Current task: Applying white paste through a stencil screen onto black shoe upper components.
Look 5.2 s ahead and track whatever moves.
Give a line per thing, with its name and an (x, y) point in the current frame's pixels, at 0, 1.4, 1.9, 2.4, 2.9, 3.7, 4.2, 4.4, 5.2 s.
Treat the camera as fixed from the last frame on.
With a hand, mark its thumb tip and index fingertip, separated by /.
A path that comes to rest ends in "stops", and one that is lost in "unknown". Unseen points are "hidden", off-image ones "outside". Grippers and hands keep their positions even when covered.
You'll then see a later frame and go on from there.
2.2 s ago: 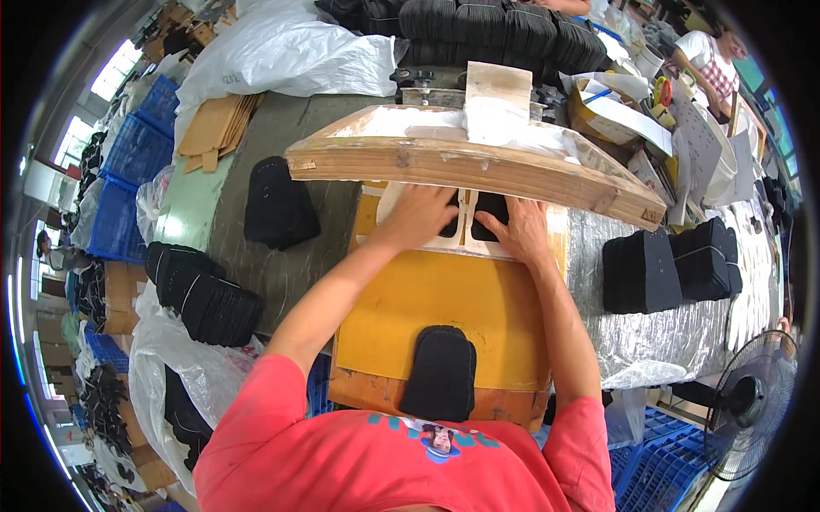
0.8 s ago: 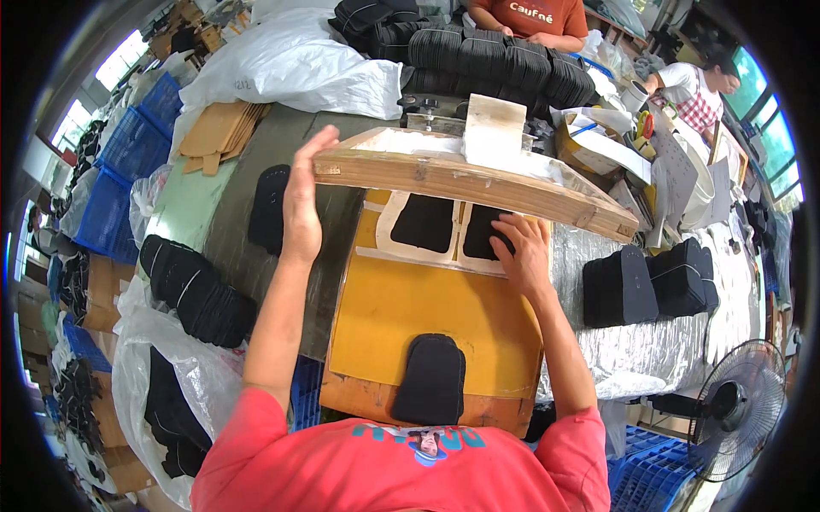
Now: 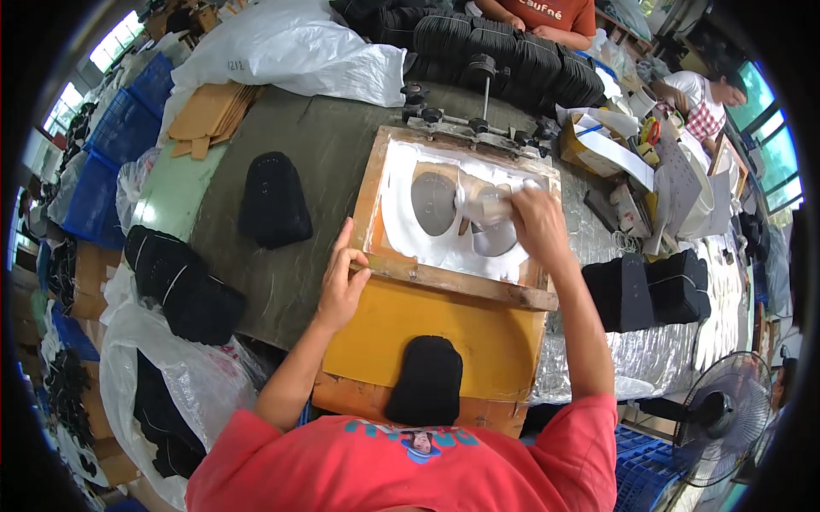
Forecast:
wooden stencil screen frame: (461, 214) (462, 215) (464, 171) (483, 171) stops
wooden squeegee: (489, 207) (495, 163) (506, 129) stops
black shoe upper piece: (425, 220) (425, 220) (425, 220) (438, 225) (423, 222) (249, 197) (276, 192) stops
black shoe upper piece: (491, 236) (491, 236) (491, 236) (503, 241) (641, 292) (635, 296) stops
black shoe upper piece: (425, 379) (425, 379) (425, 379) (425, 379) (425, 379) (425, 379) (425, 379) (428, 383) (498, 239)
left hand: (364, 271)/(361, 266) (373, 273)/(371, 264) (338, 182)/(338, 137) (421, 206)/(422, 194) (396, 200)/(398, 191) (225, 205)/(227, 190) (250, 194)/(255, 181) (257, 196)/(262, 181) (422, 369)/(438, 343)
right hand: (512, 212)/(510, 205) (515, 154)/(510, 147) (538, 304)/(527, 296) (520, 227)/(529, 214) (656, 285)/(661, 270) (622, 282)/(634, 253) (461, 369)/(465, 325) (449, 377)/(447, 341) (519, 202)/(519, 191)

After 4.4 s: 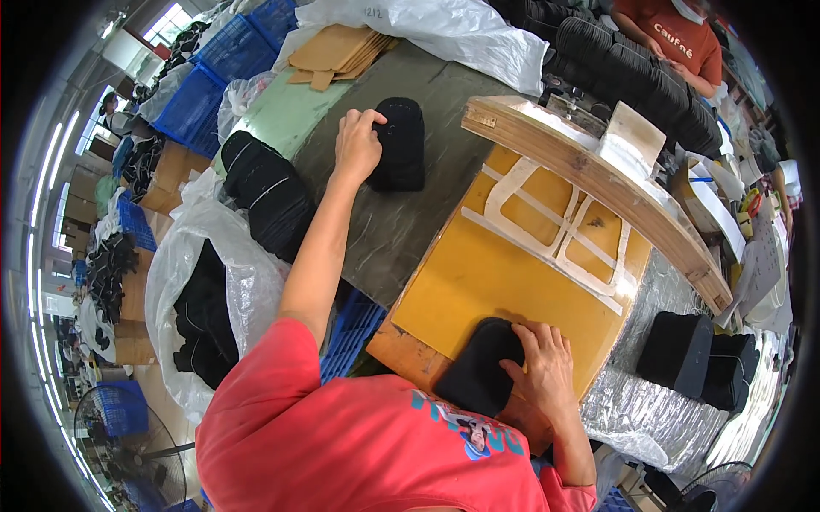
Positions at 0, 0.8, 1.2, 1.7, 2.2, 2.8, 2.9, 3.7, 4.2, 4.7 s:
wooden stencil screen frame: (600, 175) (600, 175) (600, 175) (600, 175) (600, 175) (600, 175) (600, 175) (600, 175) (589, 200) (572, 211)
wooden squeegee: (630, 141) (630, 141) (630, 141) (630, 141) (630, 141) (630, 141) (630, 141) (630, 141) (630, 141) (600, 189)
black shoe upper piece: (483, 365) (592, 247) (578, 239) (577, 233) (573, 235) (577, 238) (579, 236) (582, 234) hidden hidden
black shoe upper piece: hidden (494, 370) (502, 361) (487, 268) (534, 208) (548, 213) (543, 208) (535, 206) stops
left hand: (370, 134)/(379, 121) (483, 349)/(509, 328) (490, 336)/(518, 309) (462, 251)/(475, 231) (530, 174)/(532, 155) (555, 227)/(568, 193) (556, 232)/(571, 197) (533, 179)/(527, 148) (444, 166)/(470, 159) (460, 229)/(463, 223)
right hand: (506, 366)/(518, 329) (621, 218)/(624, 207) (581, 223)/(596, 207) (566, 231)/(595, 206) (574, 227)/(594, 209) (579, 231)/(601, 212) (578, 230)/(601, 209) (585, 237)/(602, 217) (551, 330)/(557, 302) (619, 197)/(621, 181)

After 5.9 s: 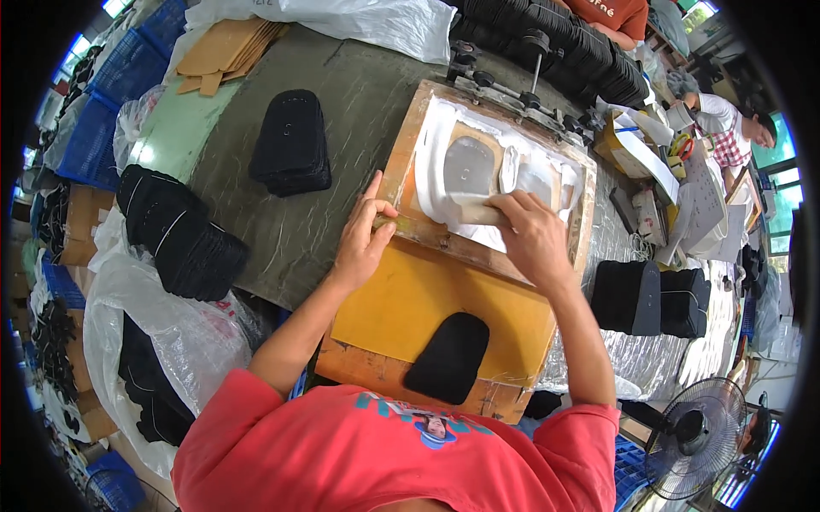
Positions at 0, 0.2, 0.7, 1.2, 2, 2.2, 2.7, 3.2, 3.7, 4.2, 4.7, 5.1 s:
wooden stencil screen frame: (493, 182) (501, 187) (539, 151) (520, 141) (550, 177) (513, 188) (497, 185) (501, 187) (556, 152) (527, 145) stops
wooden squeegee: (477, 211) (530, 150) (588, 126) (588, 126) (588, 126) (588, 126) (497, 129) (528, 167) (566, 112) stops
black shoe upper piece: hidden hidden (548, 223) (524, 215) (566, 240) (566, 240) (566, 240) (566, 240) (566, 240) (524, 219) (666, 301) (646, 296)
black shoe upper piece: (468, 190) (468, 190) (468, 190) (464, 189) (497, 208) (497, 208) (497, 208) (497, 208) (497, 208) (461, 190) (462, 185) (333, 167)
left hand: (389, 226)/(389, 218) (397, 221)/(397, 215) (378, 104)/(401, 84) (440, 162)/(442, 148) (361, 137)/(398, 118) (365, 200)/(385, 201) (384, 224)/(389, 214) (384, 223)/(389, 213) (379, 109)/(403, 81) (438, 168)/(442, 147) (436, 164)/(442, 154) (294, 168)/(293, 151)
right hand: (503, 211)/(496, 196) (554, 158)/(555, 152) (593, 319)/(583, 311) (538, 209)/(549, 203) (561, 316)/(563, 302) (590, 213)/(586, 199) (511, 146)/(515, 134) (548, 185)/(543, 169) (658, 317)/(653, 300) (543, 204)/(552, 197) (676, 306)/(684, 294) (662, 293)/(667, 282)

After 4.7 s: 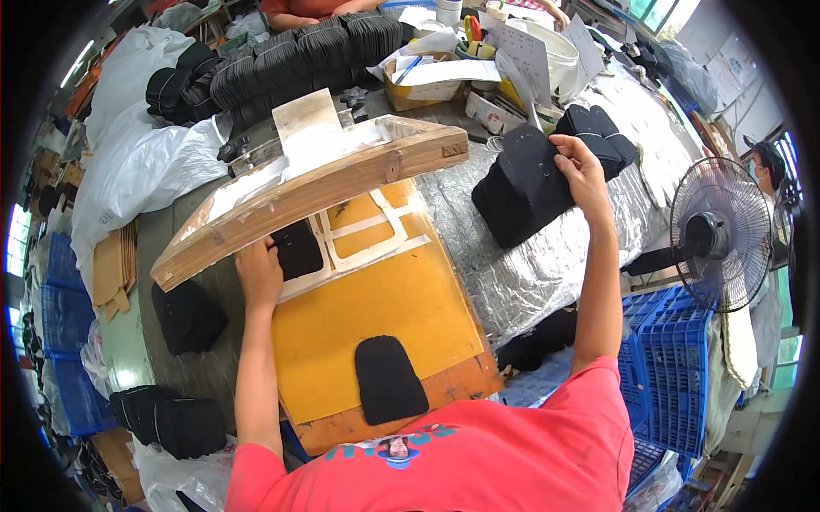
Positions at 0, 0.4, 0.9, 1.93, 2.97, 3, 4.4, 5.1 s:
black shoe upper piece: (534, 166) (524, 179) stops
black shoe upper piece: (296, 250) (194, 321) (158, 302) (183, 307) stops
black shoe upper piece: (388, 380) (388, 380) (388, 380) (389, 361) (347, 227) stops
black shoe upper piece: hidden hidden hidden hidden (392, 376) (392, 376) (294, 258) (310, 244)
left hand: (271, 251)/(268, 242) (181, 337)/(173, 327) (148, 326)/(143, 312) (360, 363)/(359, 361) (371, 366)/(369, 340) (370, 366)/(369, 341) (264, 247)/(260, 232) (321, 241)/(296, 210)
right hand: (555, 158)/(552, 141) (541, 161)/(537, 147) (527, 192)/(545, 147) (393, 321)/(390, 308) (337, 222)/(343, 192) (337, 221)/(345, 191) (340, 246)/(343, 189) (342, 234)/(343, 189)

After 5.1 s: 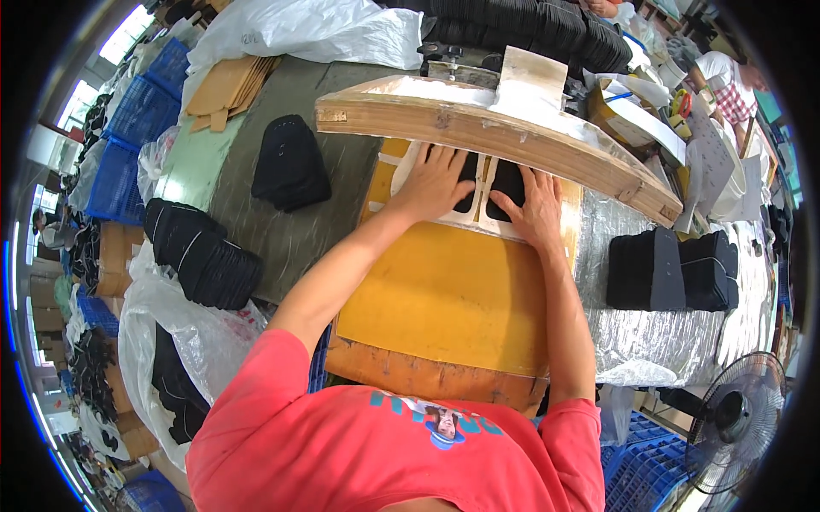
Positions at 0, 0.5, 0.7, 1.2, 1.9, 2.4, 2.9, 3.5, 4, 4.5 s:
wooden stencil screen frame: (497, 125) (497, 125) (497, 125) (497, 125) (465, 170) (473, 173) (473, 171) (470, 169) (474, 158) (498, 119)
wooden squeegee: (529, 84) (529, 84) (529, 84) (529, 84) (529, 84) (515, 214) (529, 182) (467, 202) (524, 81) (524, 81)
black shoe upper piece: (459, 182) (458, 183) (460, 184) (453, 181) hidden hidden hidden hidden hidden (441, 181)
left hand: (471, 186)/(465, 143) (463, 177)/(461, 142) (463, 177)/(462, 144) (445, 160)/(443, 131) (349, 218)/(364, 221) (369, 228)/(369, 228) (373, 227)/(374, 228) (372, 228)/(371, 228) (340, 190)/(351, 166) (345, 138)/(357, 133)
right hand: (495, 194)/(521, 157) (500, 191)/(521, 160) (504, 191)/(525, 163) (502, 190)/(519, 163) (521, 234)/(520, 205) (539, 208)/(528, 193) (530, 202)/(541, 196) (487, 192)/(473, 186) (587, 102)/(566, 73) (542, 179)/(545, 167)

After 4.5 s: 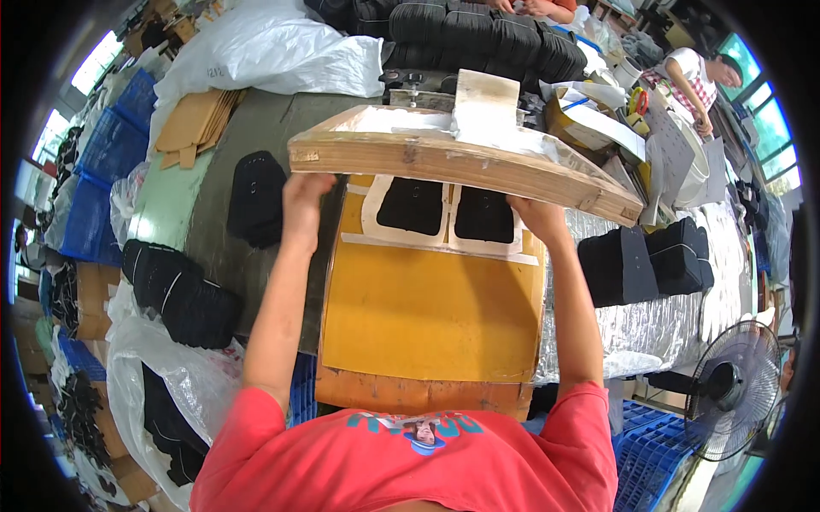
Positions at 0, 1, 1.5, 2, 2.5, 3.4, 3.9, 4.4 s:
black shoe upper piece: (484, 215) (629, 262) (629, 251) (629, 249) (636, 280) hidden hidden hidden
black shoe upper piece: (411, 206) (415, 202) (410, 201) (237, 186) (272, 188) (252, 205) stops
large translucent plastic bag of black pieces: (169, 394) (169, 394) (169, 394) (169, 394) (169, 394) (169, 394) (189, 442) (199, 426)
left hand: (318, 170)/(329, 165) (385, 184)/(389, 174) (389, 183)/(388, 175) (211, 192)/(211, 178) (256, 185)/(243, 169) (298, 382)/(277, 342) (270, 502)/(269, 499) (252, 499)/(243, 491)
right hand: (507, 194)/(509, 183) (644, 253)/(647, 240) (613, 271)/(647, 239) (625, 280)/(652, 242) (559, 309)/(571, 247) (307, 252)/(299, 220) (263, 434)/(251, 427) (250, 391)/(246, 383)

